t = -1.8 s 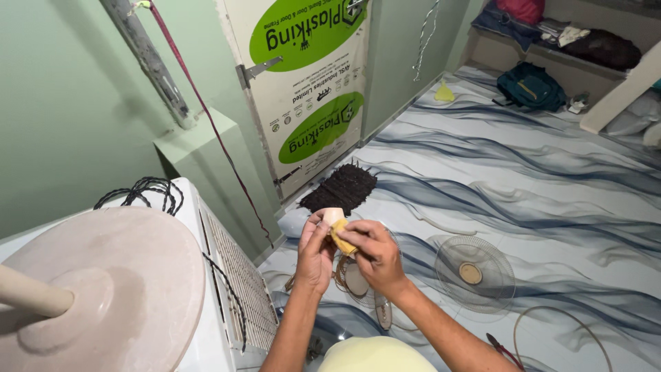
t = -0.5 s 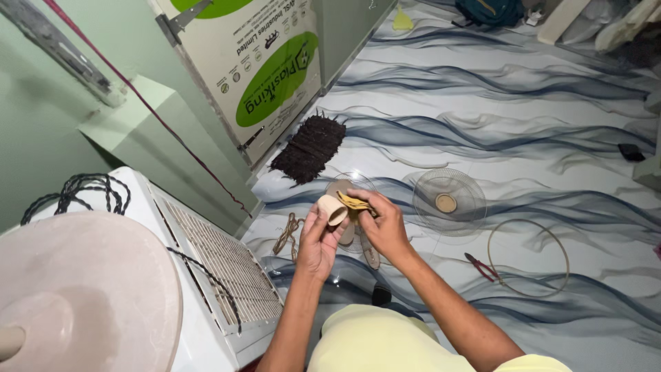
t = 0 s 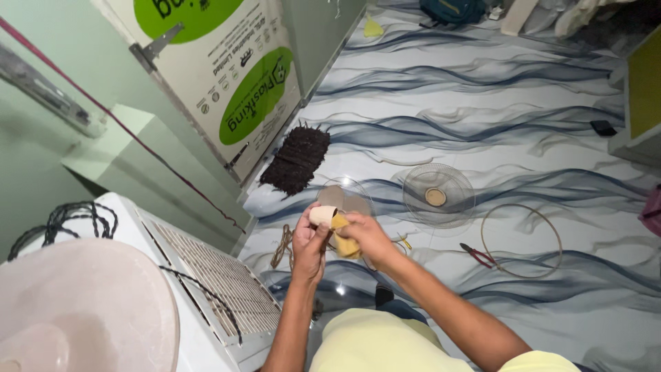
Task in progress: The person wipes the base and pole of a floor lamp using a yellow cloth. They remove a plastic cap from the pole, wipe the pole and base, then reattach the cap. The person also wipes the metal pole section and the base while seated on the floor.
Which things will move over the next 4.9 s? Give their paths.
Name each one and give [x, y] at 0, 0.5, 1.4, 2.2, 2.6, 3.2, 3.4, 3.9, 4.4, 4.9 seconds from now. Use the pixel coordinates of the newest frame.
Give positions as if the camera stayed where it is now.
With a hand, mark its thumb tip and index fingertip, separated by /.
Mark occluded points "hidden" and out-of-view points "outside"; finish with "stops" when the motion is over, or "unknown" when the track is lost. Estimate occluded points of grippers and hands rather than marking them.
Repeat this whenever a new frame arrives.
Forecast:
yellow cloth: [345, 238] [356, 221] [329, 258] [324, 249] [338, 250] [340, 246] [332, 241] [316, 234] [314, 221] [330, 220]
beige plastic cap: [323, 216] [310, 218] [315, 244] [320, 240] [318, 236] [322, 229] [317, 232] [315, 242] [305, 226] [309, 223]
left hand: [325, 221]/[318, 202] [290, 221]/[309, 206] [305, 237]/[307, 233] [302, 230]/[313, 230] [321, 240]/[316, 226] [320, 232]/[320, 229] [308, 231]/[316, 231] [304, 234]/[317, 222] [300, 228]/[302, 221] [298, 232]/[298, 217]
right hand: [341, 234]/[332, 225] [358, 214]/[347, 201] [333, 266]/[316, 251] [339, 257]/[327, 243] [336, 247]/[325, 237] [341, 249]/[329, 242] [350, 248]/[332, 242] [337, 236]/[313, 229] [331, 232]/[313, 209] [342, 228]/[328, 209]

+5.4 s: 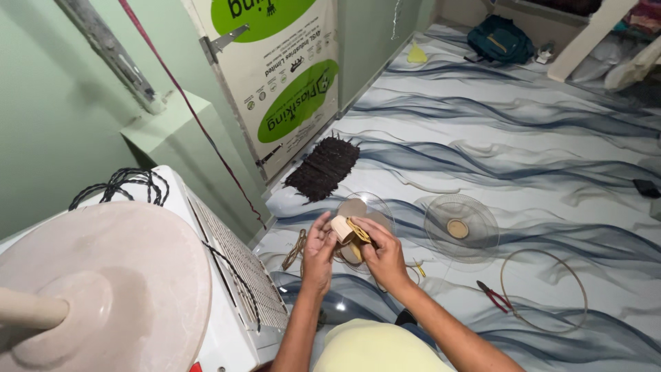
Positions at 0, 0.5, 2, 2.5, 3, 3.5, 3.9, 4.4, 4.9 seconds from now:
yellow cloth: [357, 234] [368, 227] [342, 227] [345, 244] [360, 243] [350, 222] [366, 211] [354, 214] [366, 212]
beige plastic cap: [342, 228] [345, 230] [329, 237] [316, 241] [327, 230] [337, 230] [345, 224] [335, 224] [331, 235]
left hand: [337, 233]/[333, 214] [345, 241]/[335, 219] [335, 253]/[312, 233] [320, 251]/[301, 232] [323, 241]/[312, 215] [345, 236]/[330, 208] [337, 236]/[330, 206] [324, 225]/[322, 220] [331, 248]/[317, 220]
right hand: [368, 244]/[356, 220] [372, 229]/[365, 212] [364, 229]/[337, 224] [363, 241]/[340, 235] [376, 250]/[352, 236] [371, 239]/[346, 216] [379, 225]/[360, 206] [372, 226]/[354, 206] [375, 214]/[367, 203]

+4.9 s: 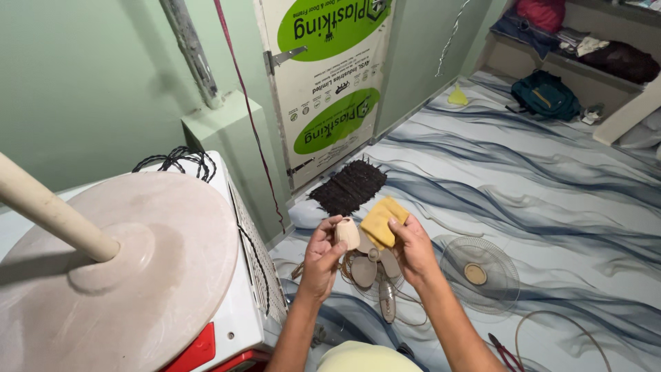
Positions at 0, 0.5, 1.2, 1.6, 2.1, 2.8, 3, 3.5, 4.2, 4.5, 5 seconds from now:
yellow cloth: [382, 221] [348, 243] [344, 252] [311, 241] [201, 188] [169, 191] [166, 186] [162, 158] outside outside outside
beige plastic cap: [347, 234] [339, 248] [319, 234] [290, 235] [183, 188] [145, 197] [146, 194] [142, 202] stops
beige stand with round base and telescopic pole: [77, 229] [77, 229] [77, 229] [77, 229] [77, 229] [77, 229] [77, 229] [77, 229] outside outside outside
left hand: [345, 246]/[335, 219] [346, 253]/[342, 231] [322, 246]/[306, 226] [293, 259]/[272, 232] [166, 324]/[143, 314] [138, 279]/[97, 266] [118, 238]/[54, 223] [46, 160]/outside [31, 132]/outside [20, 137]/outside [40, 149]/outside
right hand: [390, 223]/[384, 212] [369, 249]/[347, 232] [331, 250]/[329, 232] [296, 252]/[291, 228] [189, 206]/[181, 176] [161, 211]/[146, 180] [158, 201]/[149, 176] [156, 168]/[145, 157] outside outside outside

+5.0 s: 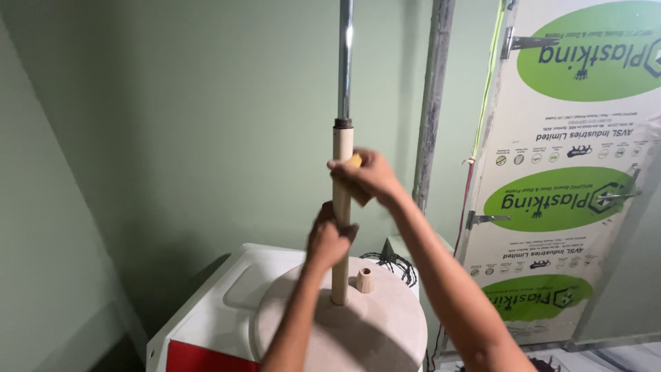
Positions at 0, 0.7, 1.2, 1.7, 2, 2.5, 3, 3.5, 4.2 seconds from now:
yellow cloth: [354, 178] [349, 199] [345, 198] [354, 202] [355, 201] [354, 202] [349, 207] [356, 206] [404, 114]
beige stand with round base and telescopic pole: [342, 205] [342, 171] [340, 175] [346, 169] [346, 168] [344, 166] [338, 174] [348, 170] [334, 186]
left hand: [354, 228]/[337, 207] [365, 58]/[358, 79] [353, 49]/[348, 73] [368, 21]/[363, 55] [376, 38]/[357, 66] [375, 43]/[353, 74] [363, 37]/[348, 62] [379, 52]/[364, 82] [355, 142]/[332, 111]
right hand: [330, 165]/[335, 161] [327, 188]/[331, 185] [325, 188]/[332, 185] [328, 190]/[333, 188] [329, 187]/[335, 185] [330, 189]/[335, 187] [329, 195]/[333, 190] [334, 189]/[339, 185] [406, 114]/[420, 97]

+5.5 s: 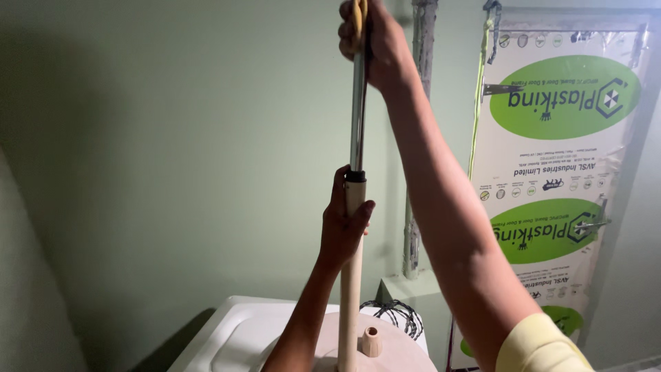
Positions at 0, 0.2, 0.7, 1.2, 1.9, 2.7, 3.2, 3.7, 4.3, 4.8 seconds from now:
yellow cloth: [357, 23] [354, 72] [341, 144] [344, 100] [364, 161] [358, 171] [396, 239] [355, 171] [355, 201] [370, 246]
beige stand with round base and telescopic pole: [351, 263] [351, 263] [350, 267] [348, 271] [347, 274] [347, 276] [344, 281] [346, 247] [332, 269] [334, 289]
left hand: [371, 202]/[350, 166] [369, 204]/[349, 169] [366, 205]/[341, 164] [368, 203]/[346, 165] [365, 202]/[345, 167] [362, 206]/[344, 166] [356, 212]/[331, 177] [365, 245]/[334, 225] [348, 248]/[334, 227] [345, 257]/[341, 234]
right hand: outside/[349, 5] [365, 48]/[346, 51] [356, 130]/[345, 131] [362, 79]/[351, 79] [361, 168]/[363, 143] [373, 192]/[360, 187] [407, 232]/[400, 219] [369, 188]/[360, 176] [359, 212]/[355, 188] [374, 251]/[361, 235]

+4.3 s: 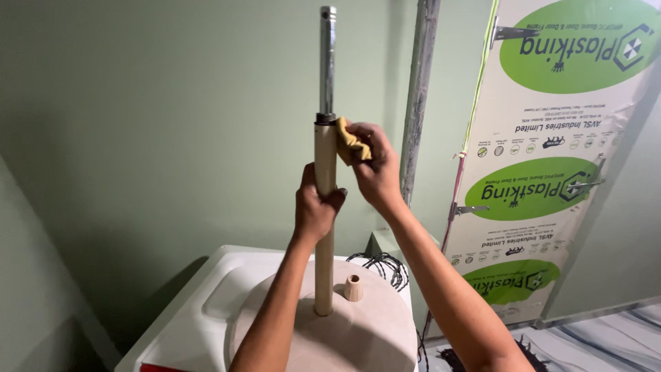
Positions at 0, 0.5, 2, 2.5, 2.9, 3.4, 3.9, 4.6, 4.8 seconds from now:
yellow cloth: [351, 144] [363, 189] [326, 284] [301, 137] [332, 198] [324, 144] [311, 267] [331, 262] [333, 275]
beige stand with round base and telescopic pole: [325, 207] [325, 224] [331, 228] stops
left hand: [343, 189]/[329, 169] [338, 197]/[336, 176] [325, 300]/[320, 280] [290, 152]/[289, 129] [318, 218]/[332, 191] [310, 164]/[322, 133] [314, 272]/[314, 256] [314, 278]/[324, 267] [313, 285]/[325, 274]
right hand: [354, 155]/[351, 130] [368, 193]/[356, 177] [336, 280]/[334, 272] [335, 358]/[329, 349] [336, 356]/[333, 349] [335, 359]/[333, 352] [337, 355]/[336, 349] stops

